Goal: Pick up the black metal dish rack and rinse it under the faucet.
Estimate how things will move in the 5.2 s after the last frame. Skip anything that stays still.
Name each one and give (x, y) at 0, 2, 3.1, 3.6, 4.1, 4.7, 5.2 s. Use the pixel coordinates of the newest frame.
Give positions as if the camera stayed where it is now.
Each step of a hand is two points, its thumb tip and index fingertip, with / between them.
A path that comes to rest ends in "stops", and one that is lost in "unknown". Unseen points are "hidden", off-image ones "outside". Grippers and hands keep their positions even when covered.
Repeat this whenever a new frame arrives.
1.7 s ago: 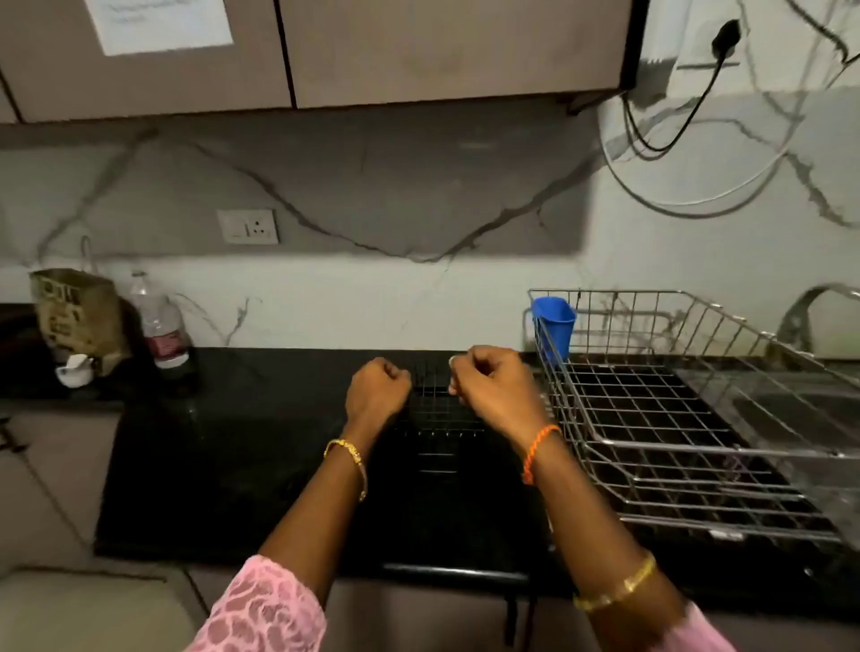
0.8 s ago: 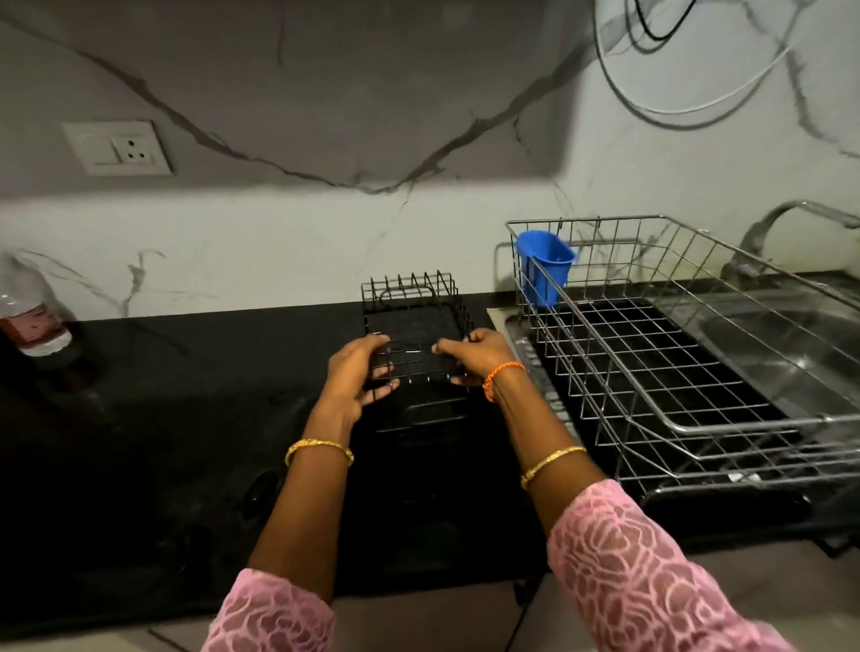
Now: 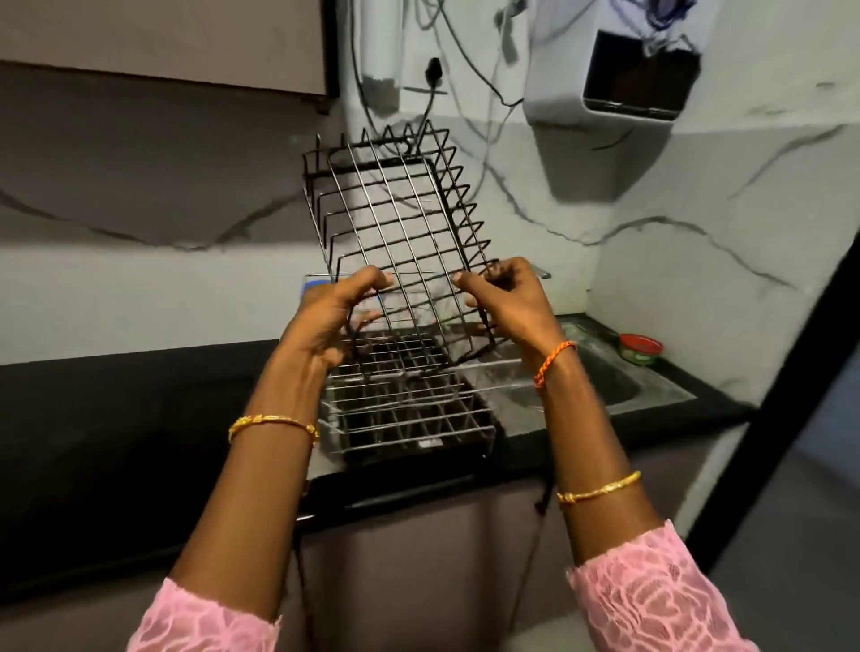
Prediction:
black wire dish rack: (400, 249) (574, 334) (551, 343) (564, 349) (574, 341) (563, 337) (541, 332)
chrome faucet handle: hidden (551, 292) (514, 311) (509, 318) stops
left hand: (407, 281)/(407, 294) (570, 328)/(536, 350) (534, 344)/(524, 357) (532, 339)/(532, 357) (541, 336)/(550, 339) (542, 334)/(521, 332) (522, 339)/(504, 332)
right hand: (472, 278)/(501, 279) (593, 338)/(587, 336) (504, 312)/(514, 309) (543, 323)/(533, 325) (534, 318)/(526, 325) (543, 314)/(534, 313) (551, 325)/(545, 335)

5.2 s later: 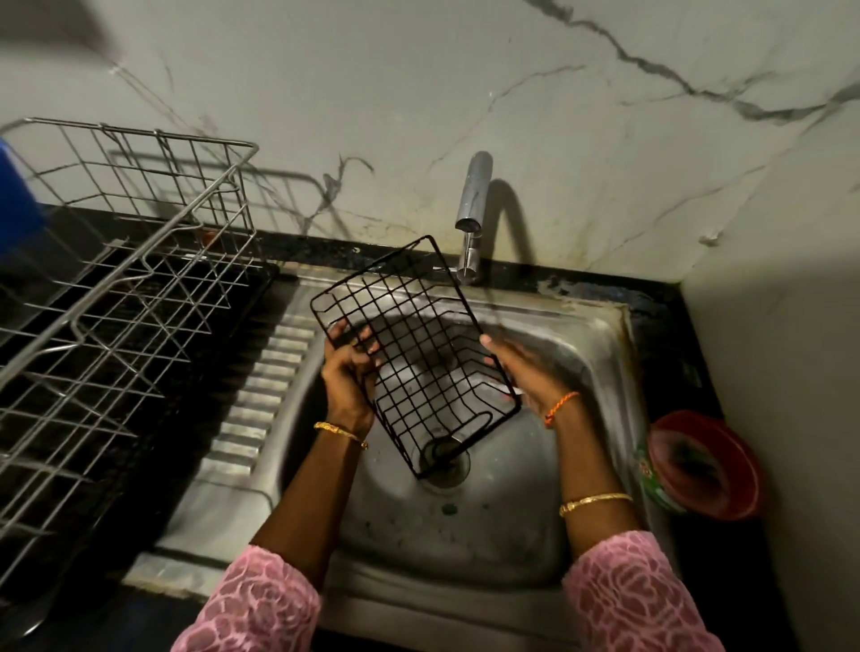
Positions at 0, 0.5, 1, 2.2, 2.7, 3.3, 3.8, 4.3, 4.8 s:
black wire dish rack: (417, 359) (400, 343) (427, 361) (451, 385) (419, 381) (415, 386) (434, 388) (415, 398) (430, 395)
left hand: (368, 358)/(355, 324) (365, 364)/(334, 336) (387, 418)/(370, 365) (358, 329)/(364, 357) (332, 336)/(326, 359) (319, 413)/(351, 394) (366, 297)/(403, 329) (341, 321)/(380, 329) (354, 323)/(374, 360)
right hand: (484, 334)/(475, 346) (479, 317)/(467, 337) (526, 340)/(528, 341) (556, 361)/(531, 373) (506, 350)/(496, 353) (480, 322)/(473, 310) (432, 307)/(416, 284) (453, 273)/(441, 262) (460, 255)/(455, 254)

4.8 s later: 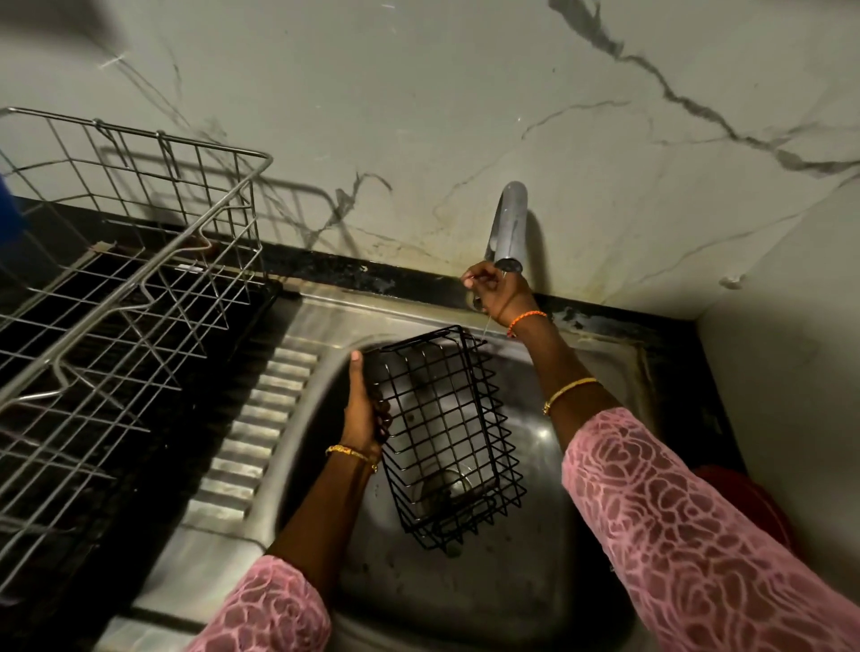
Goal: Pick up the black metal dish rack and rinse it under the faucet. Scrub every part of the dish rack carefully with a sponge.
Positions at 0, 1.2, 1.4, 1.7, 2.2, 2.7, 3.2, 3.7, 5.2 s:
black wire dish rack: (443, 434) (463, 464) (459, 455) (470, 458) (478, 459) (514, 509) (501, 507) (494, 489) (473, 523)
small green sponge: (722, 524) (722, 524) (722, 524) (722, 524) (722, 524) (724, 529) hidden hidden (467, 434)
left hand: (364, 351)/(384, 393) (405, 391)/(434, 436) (413, 391)/(430, 395) (396, 433)/(420, 401) (436, 504)/(496, 440) (480, 516)/(537, 465) (476, 509)/(528, 457) (458, 498)/(514, 457) (480, 510)/(507, 465)
right hand: (477, 283)/(472, 282) (505, 461)/(486, 480) (517, 445)/(519, 449) (524, 446)/(540, 443) (532, 452)/(532, 455) (738, 535)/(745, 512) (709, 518)/(732, 491) (704, 505)/(721, 482) (490, 438)/(472, 422)

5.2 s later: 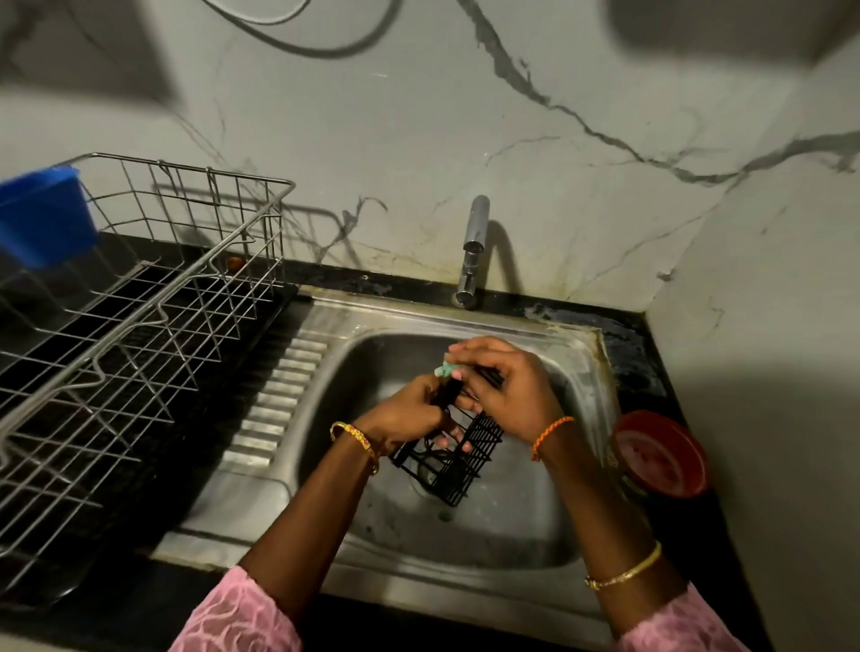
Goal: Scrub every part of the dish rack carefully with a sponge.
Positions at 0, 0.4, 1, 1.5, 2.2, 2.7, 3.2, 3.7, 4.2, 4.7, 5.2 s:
black wire dish rack: (454, 441) (445, 440) (470, 395) (439, 406) (445, 412) (445, 416) (444, 425) (442, 420) (442, 423) (448, 423) (446, 429)
small green sponge: (447, 371) (473, 348) (515, 309) (479, 349) (505, 352) (492, 358) (422, 370) (468, 371) (464, 374) (433, 393) (432, 401)
left hand: (460, 430)/(479, 397) (452, 414)/(474, 398) (399, 346)/(414, 394) (366, 345)/(385, 374) (374, 353)/(403, 374) (379, 352)/(413, 376) (390, 340)/(428, 376) (382, 343)/(410, 374) (399, 359)/(403, 389) (401, 366)/(398, 402) (396, 366)/(403, 406)
right hand: (464, 371)/(450, 359) (470, 367)/(452, 361) (483, 295)/(483, 302) (490, 364)/(477, 349) (508, 352)/(492, 343) (502, 359)/(491, 349) (446, 374)/(429, 368) (477, 369)/(463, 362) (489, 380)/(473, 367) (463, 398)/(441, 383) (458, 401)/(438, 388)

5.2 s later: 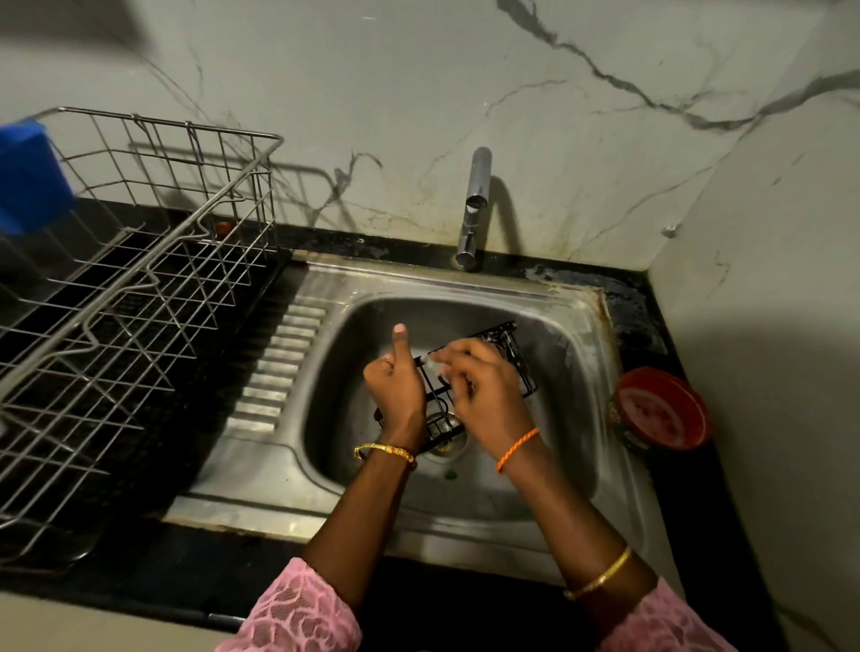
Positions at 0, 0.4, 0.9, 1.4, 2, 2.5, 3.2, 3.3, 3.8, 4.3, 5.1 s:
black wire dish rack: (451, 390) (455, 405) (467, 405) (463, 384) (448, 375) (453, 372) (446, 379) (446, 381) (441, 369) (442, 371) (451, 373)
small green sponge: (438, 362) (445, 353) (469, 374) (489, 371) (437, 347) (454, 351) (440, 335) (485, 319) (452, 392) (464, 405) (462, 367)
left hand: (399, 328)/(407, 367) (399, 325)/(432, 358) (454, 340)/(453, 371) (442, 320)/(419, 346) (425, 312)/(410, 341) (416, 326)/(405, 347) (411, 332)/(400, 351) (409, 332)/(398, 353) (397, 331)/(385, 353) (392, 334)/(387, 355) (403, 340)/(396, 359)
right hand: (463, 361)/(443, 349) (447, 352)/(439, 339) (463, 384)/(454, 369) (476, 365)/(472, 358) (449, 352)/(436, 341) (476, 355)/(464, 342) (469, 335)/(450, 324) (487, 324)/(473, 310) (452, 390)/(443, 379) (471, 411)/(464, 399) (463, 367)/(456, 357)

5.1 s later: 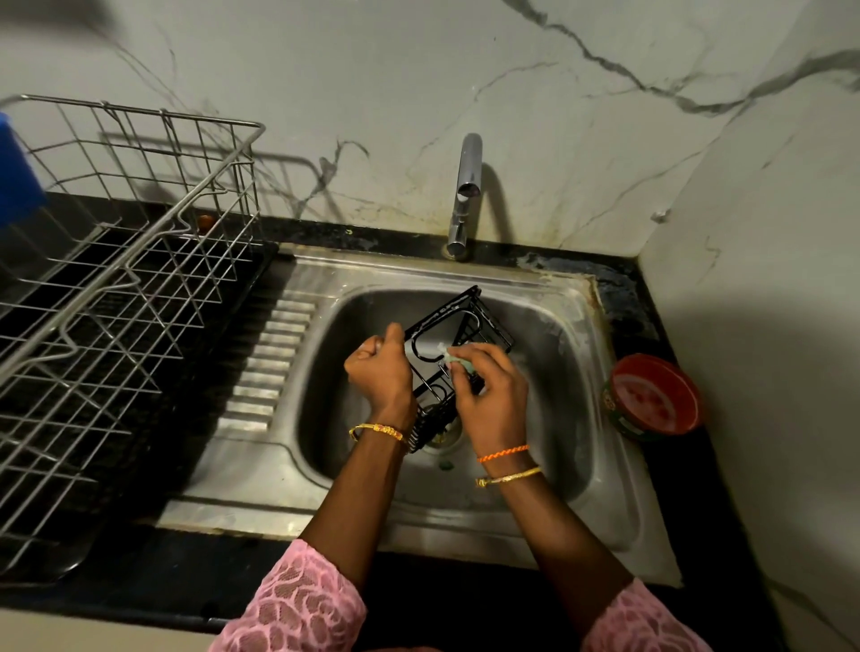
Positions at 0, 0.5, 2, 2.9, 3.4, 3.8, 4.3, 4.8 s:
black wire dish rack: (446, 366) (436, 389) (442, 373) (433, 375) (434, 384) (433, 376) (436, 372) (433, 384)
small green sponge: (458, 360) (474, 350) (476, 361) (467, 345) (454, 313) (494, 358) (483, 345) (454, 319)
left hand: (397, 334)/(391, 354) (407, 329)/(418, 349) (427, 312)/(440, 340) (428, 311)/(437, 345) (434, 314)/(436, 358) (433, 317)/(434, 363) (426, 309)/(417, 362) (429, 319)/(406, 379)
right hand: (459, 360)/(452, 350) (461, 356)/(460, 344) (483, 368)/(471, 357) (477, 354)/(467, 345) (448, 316)/(442, 304) (482, 357)/(474, 349) (475, 342)/(471, 332) (445, 322)/(446, 312)

